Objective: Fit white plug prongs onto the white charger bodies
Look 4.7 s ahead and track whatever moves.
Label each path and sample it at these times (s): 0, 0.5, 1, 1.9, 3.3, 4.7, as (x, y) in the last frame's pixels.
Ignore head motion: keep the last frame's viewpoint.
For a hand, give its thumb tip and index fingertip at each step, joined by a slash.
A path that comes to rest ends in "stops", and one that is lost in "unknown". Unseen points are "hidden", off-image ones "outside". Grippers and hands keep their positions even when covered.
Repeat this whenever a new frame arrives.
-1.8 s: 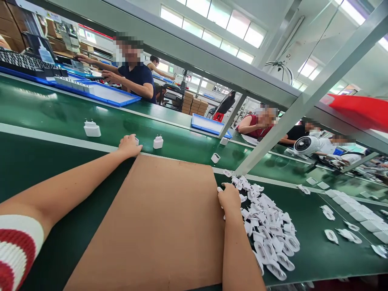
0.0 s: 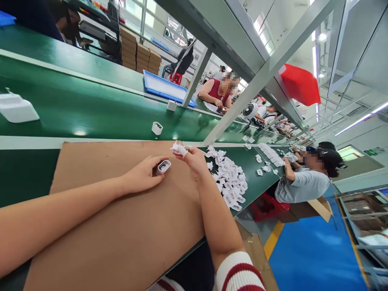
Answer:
white charger body: (164, 167) (178, 165) (168, 165) (169, 167) (35, 127) (35, 127)
white plug prong cap: (179, 150) (199, 156) (184, 155) (171, 163) (23, 113) (23, 113)
white charger body: (157, 128) (157, 128) (157, 128) (157, 128) hidden (160, 174)
white plug prong cap: hidden hidden hidden hidden (179, 165) (169, 165)
left hand: (167, 177)/(169, 160) (170, 173)/(169, 163) (168, 174)/(169, 166) (170, 174)/(167, 172) unknown
right hand: (177, 150)/(180, 150) (171, 158)/(174, 153) (172, 160)/(171, 155) (174, 168)/(166, 170) (176, 165)/(176, 159) (168, 167)/(170, 153)

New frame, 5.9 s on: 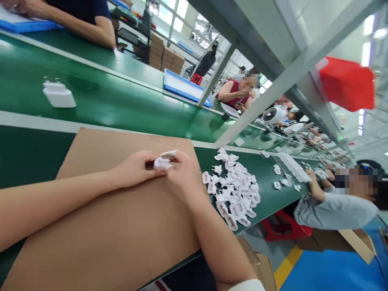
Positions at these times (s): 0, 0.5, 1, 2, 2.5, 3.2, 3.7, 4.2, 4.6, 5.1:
white charger body: hidden hidden (226, 133) (226, 133) (226, 133) (226, 133) (226, 133) (211, 129) (191, 154) (174, 160)
white plug prong cap: hidden hidden (218, 165) (178, 157) (178, 158) (177, 156) (177, 154) (181, 157) (199, 152) (179, 158)
right hand: (169, 168)/(159, 159) (217, 167)/(216, 162) (207, 165)/(204, 158) (172, 163)/(169, 158) (170, 162)/(169, 155) (171, 155)/(169, 158) (167, 158)/(169, 154) (172, 157)/(174, 154) (187, 152)/(185, 148) (177, 159)/(171, 151)

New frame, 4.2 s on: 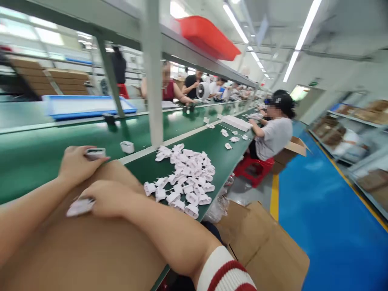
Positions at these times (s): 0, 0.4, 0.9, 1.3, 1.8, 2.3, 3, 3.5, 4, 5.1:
white charger body: (95, 154) (12, 228) outside outside outside outside outside hidden hidden hidden
white plug prong cap: (80, 208) (71, 198) (2, 242) outside outside outside outside hidden hidden hidden
white charger body: (127, 147) (127, 147) (127, 147) (127, 147) (127, 147) (127, 147) (127, 147) (76, 177) (110, 201) (128, 200)
white plug prong cap: hidden hidden hidden hidden hidden hidden (117, 197) (94, 206) (93, 201) (68, 212)
left hand: (109, 156)/(98, 151) (94, 206)/(81, 199) (80, 222)/(89, 209) (85, 222)/(88, 213) (83, 222)/(82, 218) (85, 221)/(83, 216) outside (42, 193)/(47, 179) (79, 226)/(82, 216) (79, 237)/(87, 224)
right hand: (81, 210)/(81, 206) (98, 191)/(96, 187) (84, 210)/(68, 207) (92, 208)/(70, 209) (91, 209)/(74, 216) (84, 213)/(71, 195) (115, 196)/(121, 195) (80, 216)/(95, 198) (78, 212)/(86, 189) (63, 215)/(70, 200)

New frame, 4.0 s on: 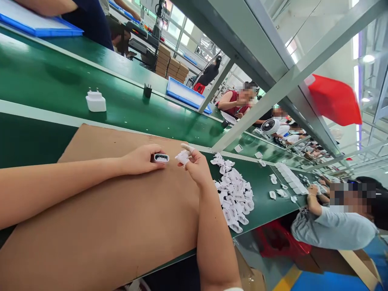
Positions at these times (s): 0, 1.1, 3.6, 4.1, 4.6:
white charger body: (161, 158) (169, 167) hidden hidden hidden
white plug prong cap: (182, 158) (174, 156) hidden hidden hidden
right hand: (177, 159)/(181, 147) (174, 155)/(177, 149) (208, 150)/(220, 148) (210, 161)/(218, 155) (197, 155)/(203, 148)

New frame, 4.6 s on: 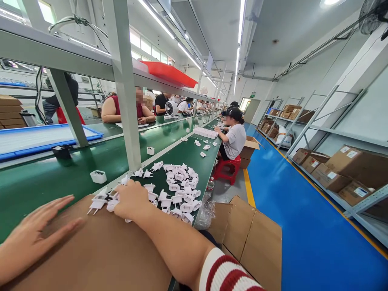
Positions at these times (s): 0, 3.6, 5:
white charger body: (98, 176) outside outside
white plug prong cap: hidden (70, 248) outside
left hand: (77, 223)/(76, 199) (61, 280)/(62, 261) (62, 288)/(61, 286)
right hand: (110, 209)/(114, 195) (61, 249)/(70, 247) (72, 265)/(50, 277)

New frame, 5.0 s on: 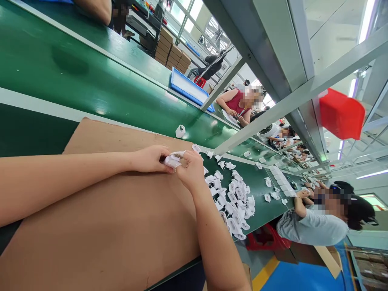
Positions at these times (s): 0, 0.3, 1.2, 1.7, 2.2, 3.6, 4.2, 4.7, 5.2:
white charger body: (172, 162) (173, 162) hidden hidden (47, 76) (47, 76) (47, 76) hidden hidden
white plug prong cap: (175, 158) (175, 158) hidden hidden (43, 62) (43, 62) (43, 62) hidden hidden
white charger body: (180, 131) (180, 131) (180, 131) (180, 145) (181, 162) (166, 167) (167, 166) (174, 130) (169, 115)
white plug prong cap: hidden hidden (204, 149) (197, 153) (188, 158) (169, 161) (169, 161) (173, 126) (171, 108)
right hand: (179, 165)/(172, 159) (175, 163)/(172, 156) (202, 153)/(202, 144) unknown

